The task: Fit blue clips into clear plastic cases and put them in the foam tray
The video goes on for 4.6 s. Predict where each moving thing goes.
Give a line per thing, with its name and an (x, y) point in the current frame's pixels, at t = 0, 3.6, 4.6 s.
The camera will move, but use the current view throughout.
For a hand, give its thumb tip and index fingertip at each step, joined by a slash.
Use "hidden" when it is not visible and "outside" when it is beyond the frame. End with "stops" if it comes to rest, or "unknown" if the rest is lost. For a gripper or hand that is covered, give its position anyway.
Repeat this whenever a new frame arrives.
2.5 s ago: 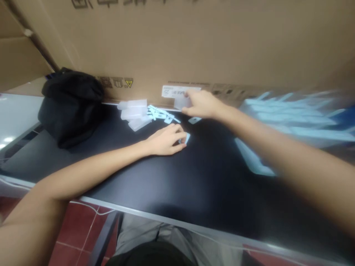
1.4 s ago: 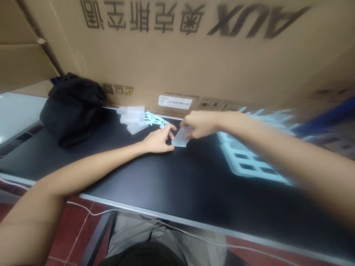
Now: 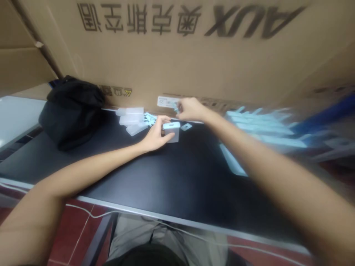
clear plastic case: (172, 134) (272, 147) hidden
clear plastic case: (136, 129) (136, 129) (167, 140)
left hand: (173, 135)/(169, 121) (171, 147)/(172, 147) (172, 144)/(169, 135)
right hand: (176, 118)/(177, 113) (286, 138)/(265, 142) (188, 135)/(190, 137)

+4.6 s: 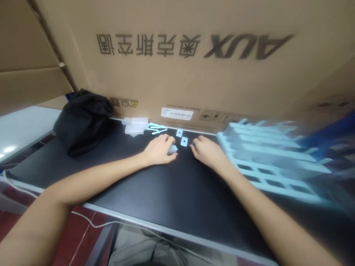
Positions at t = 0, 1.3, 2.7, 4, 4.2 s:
clear plastic case: (171, 149) hidden (175, 159) (187, 159) (186, 159)
blue slotted lid: (184, 141) (189, 149) (181, 159) (190, 151) (189, 152)
blue plastic stick: hidden hidden hidden (189, 123) (194, 136)
right hand: (192, 145)/(194, 147) (187, 150)/(185, 147) (189, 151)/(185, 146) (192, 134)/(192, 135) (196, 147)/(196, 147)

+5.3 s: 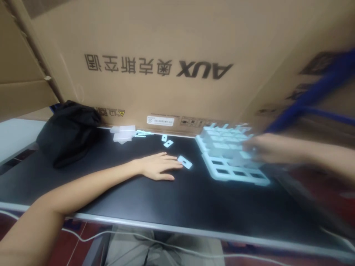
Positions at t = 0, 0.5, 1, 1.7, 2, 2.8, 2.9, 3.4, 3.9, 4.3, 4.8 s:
clear plastic case: (222, 157) (244, 156) hidden hidden hidden hidden hidden hidden hidden hidden hidden
clear plastic case: (126, 129) (126, 129) (126, 129) (127, 130) (135, 131) (132, 129) (132, 129) (159, 162) (161, 159) (166, 159) (164, 153)
left hand: (174, 180)/(184, 168) (174, 180)/(182, 173) (172, 172)/(176, 165) (130, 130)/(125, 126) (135, 132)/(131, 129) (131, 129)/(126, 128) (132, 130)/(127, 127) (147, 164)/(150, 161) (151, 157)/(163, 155) (158, 159)/(167, 154) (158, 159)/(164, 150)

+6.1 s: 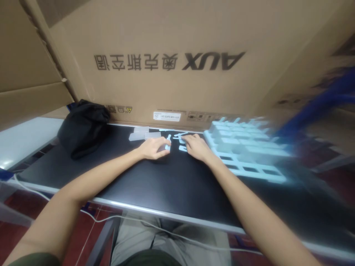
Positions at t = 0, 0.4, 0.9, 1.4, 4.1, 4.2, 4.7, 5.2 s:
clear plastic case: (163, 149) (166, 151) (165, 144) (165, 143) hidden (224, 153) (200, 155) (189, 157)
blue slotted lid: (168, 148) (171, 151) (169, 141) (168, 139) hidden (209, 155) (196, 155) (185, 157)
blue plastic stick: (179, 137) (180, 138) (181, 141) (185, 132) hidden (203, 158) (174, 160) (175, 155)
left hand: (168, 151)/(169, 146) (170, 153)/(172, 149) (170, 148)/(168, 136) (168, 147)/(168, 136) (169, 153)/(172, 149) (169, 153)/(172, 149) (174, 162)/(173, 157) (177, 159)/(175, 158)
right hand: (187, 143)/(181, 139) (185, 141)/(183, 139) (183, 140)/(184, 138) (188, 130)/(191, 130) unknown

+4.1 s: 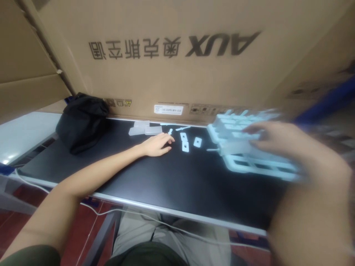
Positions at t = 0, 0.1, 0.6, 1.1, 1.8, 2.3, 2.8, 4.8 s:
clear plastic case: hidden (228, 148) (202, 149) (190, 152) (185, 150) (172, 148) (190, 144) (254, 151)
blue slotted lid: hidden (212, 150) (197, 149) (186, 152) (180, 144) (173, 142) (194, 138) hidden
blue plastic stick: hidden (205, 152) (175, 155) (176, 150) (170, 145) (180, 144) (199, 138) hidden
left hand: (170, 148)/(173, 143) (170, 148)/(173, 143) (175, 157)/(173, 152) (178, 154)/(175, 153) (176, 156)/(174, 133) (175, 154)/(174, 134) (179, 158)/(184, 143) (177, 151)/(177, 156)

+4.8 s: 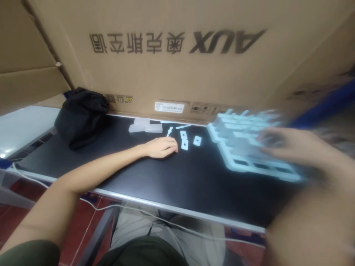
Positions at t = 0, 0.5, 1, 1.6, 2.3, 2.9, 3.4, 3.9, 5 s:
clear plastic case: (252, 149) (249, 147) (244, 148) (238, 148) (239, 145) hidden hidden hidden hidden
blue slotted lid: (185, 145) (185, 145) (185, 145) (185, 145) (180, 147) (176, 144) (179, 146) (202, 125) (171, 144)
clear plastic case: (154, 128) (154, 128) (154, 128) (154, 128) (154, 128) (154, 128) (155, 128) (164, 140) (165, 144)
left hand: (176, 148)/(176, 154) (177, 149)/(176, 154) (177, 149)/(176, 154) (177, 151)/(178, 152) (177, 153)/(181, 152) (173, 149)/(176, 147) (163, 135)/(163, 127) (170, 149)/(167, 141) (172, 150)/(175, 143)
right hand: (261, 147)/(260, 142) (239, 137)/(254, 141) (236, 139)/(252, 144) (229, 142)/(246, 148) (232, 131)/(246, 134) (185, 143)/(178, 136) (184, 146)/(182, 148) (200, 127)/(213, 110) (174, 142)/(172, 152)

